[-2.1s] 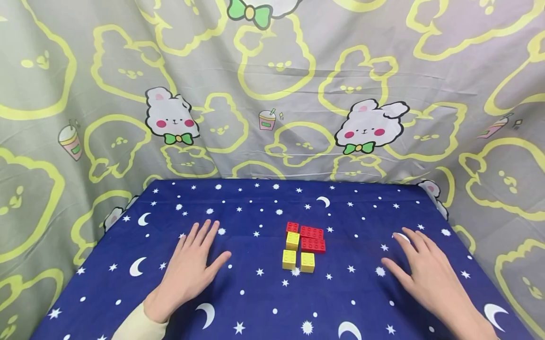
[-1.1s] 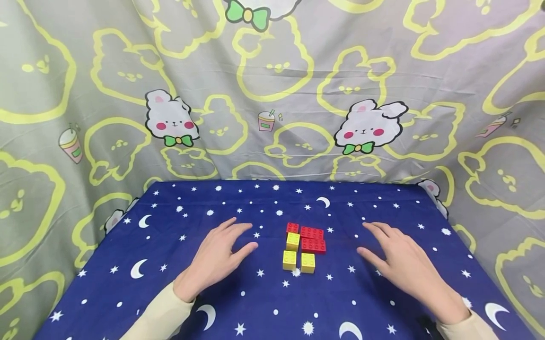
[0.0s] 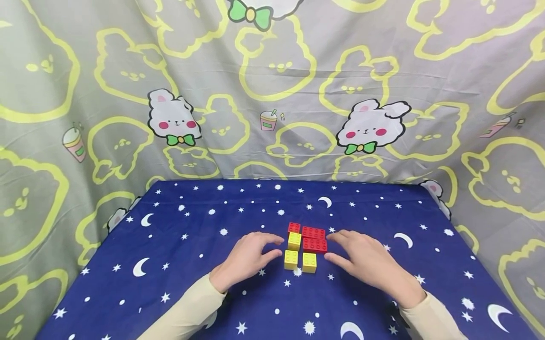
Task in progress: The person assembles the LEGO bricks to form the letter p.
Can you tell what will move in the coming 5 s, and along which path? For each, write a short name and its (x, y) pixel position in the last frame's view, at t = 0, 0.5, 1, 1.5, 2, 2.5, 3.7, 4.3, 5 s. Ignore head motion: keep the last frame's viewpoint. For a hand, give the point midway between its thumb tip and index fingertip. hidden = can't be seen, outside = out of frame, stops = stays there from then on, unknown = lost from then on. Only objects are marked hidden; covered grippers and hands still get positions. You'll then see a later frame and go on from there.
yellow square LEGO brick: (291, 260) (291, 260) (291, 260) (291, 260) (291, 261) (290, 265) (291, 272) (292, 274) (293, 277)
yellow square LEGO brick: (309, 263) (309, 263) (309, 263) (309, 262) (309, 263) (308, 265) (311, 260) (304, 259) (298, 263)
left hand: (283, 249) (289, 254) (290, 256) (294, 260) (292, 262) (291, 266) (291, 274) stops
right hand: (327, 250) (317, 254) (312, 259) (309, 263) (308, 265) (307, 266) (309, 260) (304, 260) (299, 264)

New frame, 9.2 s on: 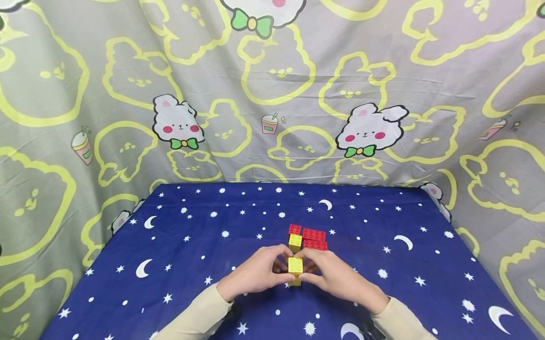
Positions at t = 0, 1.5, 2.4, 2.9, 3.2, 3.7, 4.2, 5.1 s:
right hand: (295, 272) (295, 272) (295, 269) (295, 271) (295, 273) (296, 271) (310, 249) (322, 248)

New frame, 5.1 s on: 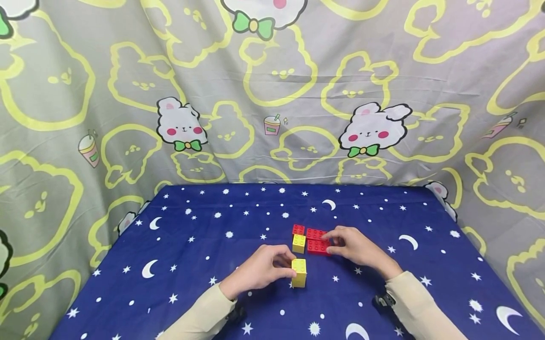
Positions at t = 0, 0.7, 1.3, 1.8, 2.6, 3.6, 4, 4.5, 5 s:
long red LEGO brick: (319, 247) (321, 250) (323, 255) (323, 255) (322, 250) (316, 245) (314, 246) (307, 250) (306, 250)
right hand: (326, 248) (328, 251) (330, 256) (331, 256) (332, 252) (324, 248) (323, 249) (316, 253) (311, 254)

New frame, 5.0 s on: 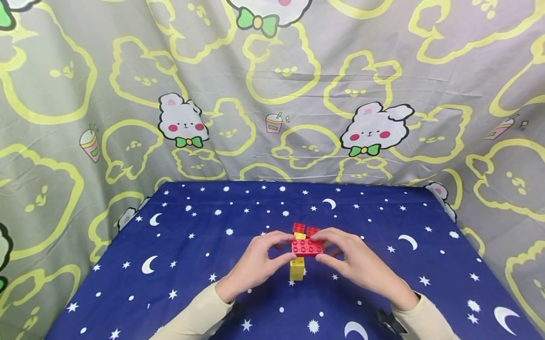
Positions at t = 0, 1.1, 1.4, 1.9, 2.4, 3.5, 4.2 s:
right hand: (312, 252) (305, 260) stops

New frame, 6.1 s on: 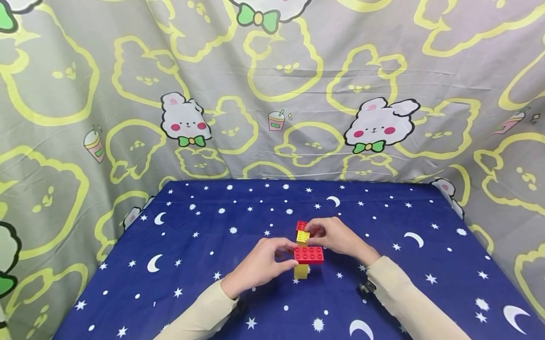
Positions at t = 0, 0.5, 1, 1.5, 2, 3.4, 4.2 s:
yellow square LEGO brick: (303, 238) (304, 238) (308, 233) (312, 231) (310, 235) (303, 245) (302, 246)
right hand: (306, 240) (306, 241) (311, 232) (315, 231) (314, 233) (304, 247) (303, 247)

